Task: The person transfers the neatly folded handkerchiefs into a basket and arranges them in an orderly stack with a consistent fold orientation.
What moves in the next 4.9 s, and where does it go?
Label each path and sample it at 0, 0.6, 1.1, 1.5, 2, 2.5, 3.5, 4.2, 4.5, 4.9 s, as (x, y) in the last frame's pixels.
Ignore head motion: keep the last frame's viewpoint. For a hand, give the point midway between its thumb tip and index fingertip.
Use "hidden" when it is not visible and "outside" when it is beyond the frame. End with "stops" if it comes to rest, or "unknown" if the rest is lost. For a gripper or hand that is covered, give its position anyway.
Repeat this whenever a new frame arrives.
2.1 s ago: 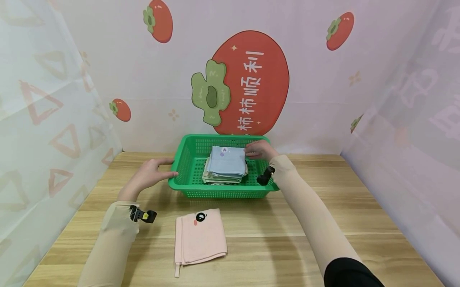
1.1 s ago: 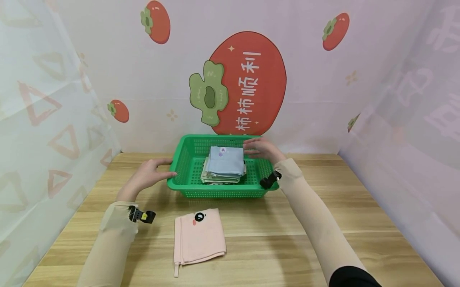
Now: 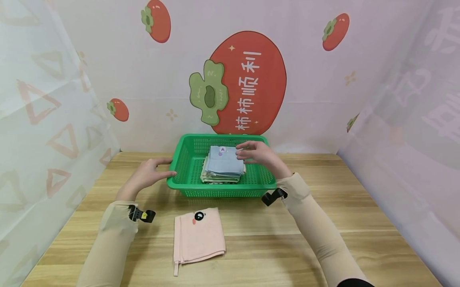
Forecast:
right hand: (237, 151) (234, 164) (233, 172) (232, 179) (229, 191) (224, 205) (220, 223) (217, 225) stops

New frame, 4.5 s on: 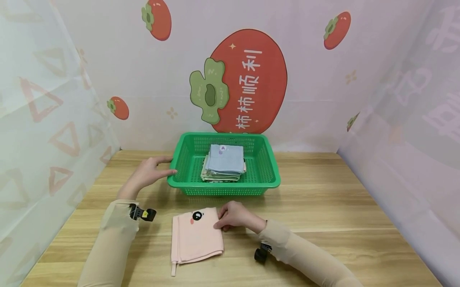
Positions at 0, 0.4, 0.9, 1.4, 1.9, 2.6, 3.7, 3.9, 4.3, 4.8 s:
pink folded handkerchief with cartoon eye: (198, 235) (198, 235) (198, 235) (197, 236) (198, 236) (198, 236) (204, 232) (205, 230) (208, 223) (213, 214)
right hand: (216, 226) (217, 227) (216, 226) (217, 227) (216, 226) (213, 224) (212, 217) (212, 216) (215, 209) (219, 200)

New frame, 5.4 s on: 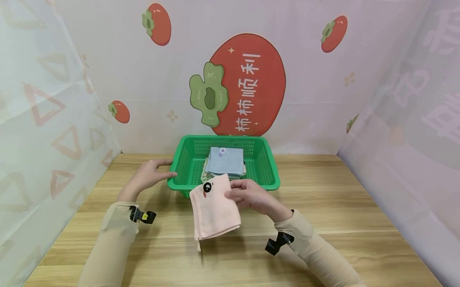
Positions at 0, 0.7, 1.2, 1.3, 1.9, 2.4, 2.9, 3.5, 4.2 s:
pink folded handkerchief with cartoon eye: (215, 207) (218, 195) (222, 183) (223, 181) (224, 171) (224, 163) (225, 158) (226, 153) (226, 151)
right hand: (222, 193) (226, 181) (230, 169) (231, 167) (233, 158) (233, 151) (234, 145) (234, 142) (233, 140)

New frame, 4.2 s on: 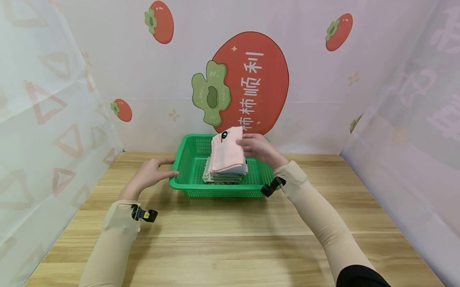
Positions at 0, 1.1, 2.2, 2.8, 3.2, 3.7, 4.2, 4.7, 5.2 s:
right hand: (235, 139) (235, 137) (234, 139) (232, 139) (236, 143) (238, 146) (241, 147) (244, 148) (245, 148)

